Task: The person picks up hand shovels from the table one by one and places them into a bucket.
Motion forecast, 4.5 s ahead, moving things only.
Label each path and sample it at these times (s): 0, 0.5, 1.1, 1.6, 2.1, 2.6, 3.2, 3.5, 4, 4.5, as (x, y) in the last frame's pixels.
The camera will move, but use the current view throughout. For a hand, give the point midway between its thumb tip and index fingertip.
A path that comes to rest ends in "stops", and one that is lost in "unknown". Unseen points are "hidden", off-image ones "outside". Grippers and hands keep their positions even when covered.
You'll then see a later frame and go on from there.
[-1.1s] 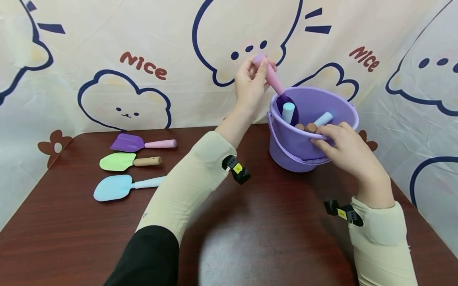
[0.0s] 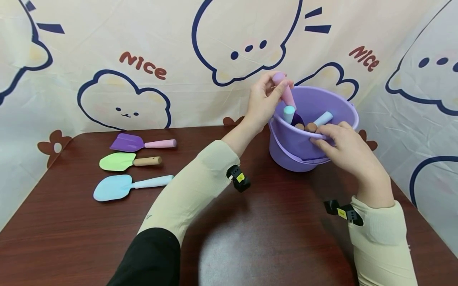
purple shovel with pink handle: (291, 102) (298, 110) (302, 118) stops
left hand: (283, 77) (299, 95) (304, 117) (305, 121) (297, 125) (260, 130) (197, 148) (183, 157) (164, 174) (162, 180)

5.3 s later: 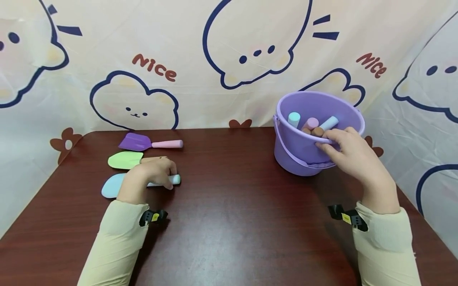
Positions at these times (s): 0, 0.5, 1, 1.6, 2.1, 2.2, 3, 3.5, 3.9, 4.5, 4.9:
light blue shovel: (148, 184) (149, 183) (142, 182) (143, 180) (142, 177) (142, 176) (139, 171) (140, 168) (143, 164) (146, 157) (154, 151)
left hand: (168, 183) (169, 182) (168, 178) (169, 175) (166, 173) (166, 171) (169, 152) (161, 149) (159, 148) (156, 136) (154, 130)

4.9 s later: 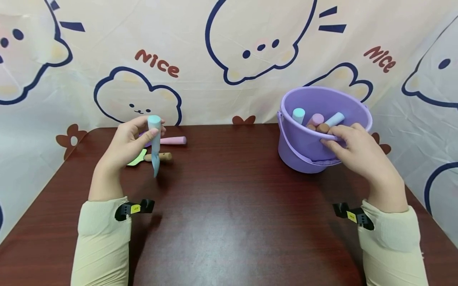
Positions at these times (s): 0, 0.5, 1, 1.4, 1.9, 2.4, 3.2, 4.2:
light blue shovel: (155, 148) (166, 145) (177, 139) (186, 123) (199, 102) (215, 80) (252, 49) (299, 49)
left hand: (157, 127) (163, 123) (174, 116) (182, 99) (195, 74) (209, 45) (238, 9) (287, 5)

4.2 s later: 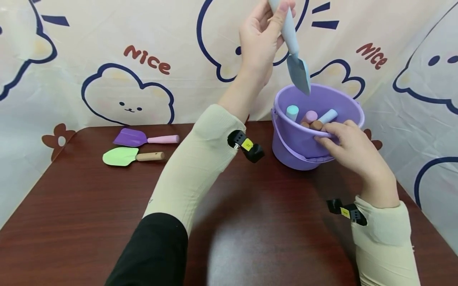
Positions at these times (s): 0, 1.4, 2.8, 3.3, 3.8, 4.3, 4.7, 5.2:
light blue shovel: (292, 46) (293, 89) (296, 97) (304, 101) (304, 104) (307, 109) (306, 114) (305, 116)
left hand: outside (296, 60) (304, 80) (315, 85) (312, 91) (310, 110) (309, 117) (290, 109)

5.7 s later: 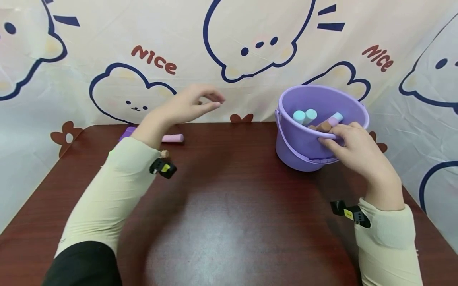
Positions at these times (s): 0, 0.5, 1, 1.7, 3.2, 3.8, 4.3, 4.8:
square purple shovel with pink handle: (165, 138) (165, 138) (165, 138) (154, 136) (157, 130) (161, 128) (167, 122) (180, 115)
left hand: (218, 105) (187, 123) (177, 134) (176, 142) (175, 124) (177, 116) (181, 108) (189, 97)

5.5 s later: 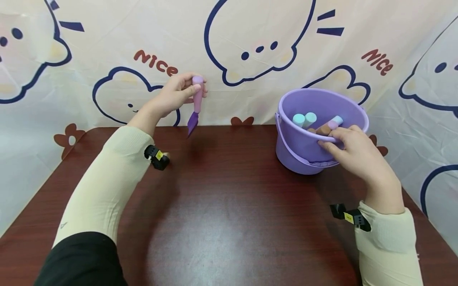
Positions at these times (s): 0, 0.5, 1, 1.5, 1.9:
square purple shovel with pink handle: (197, 106) (206, 90) (221, 74) (241, 57) (261, 50)
left hand: (199, 84) (201, 60) (210, 40) (230, 18) (250, 8)

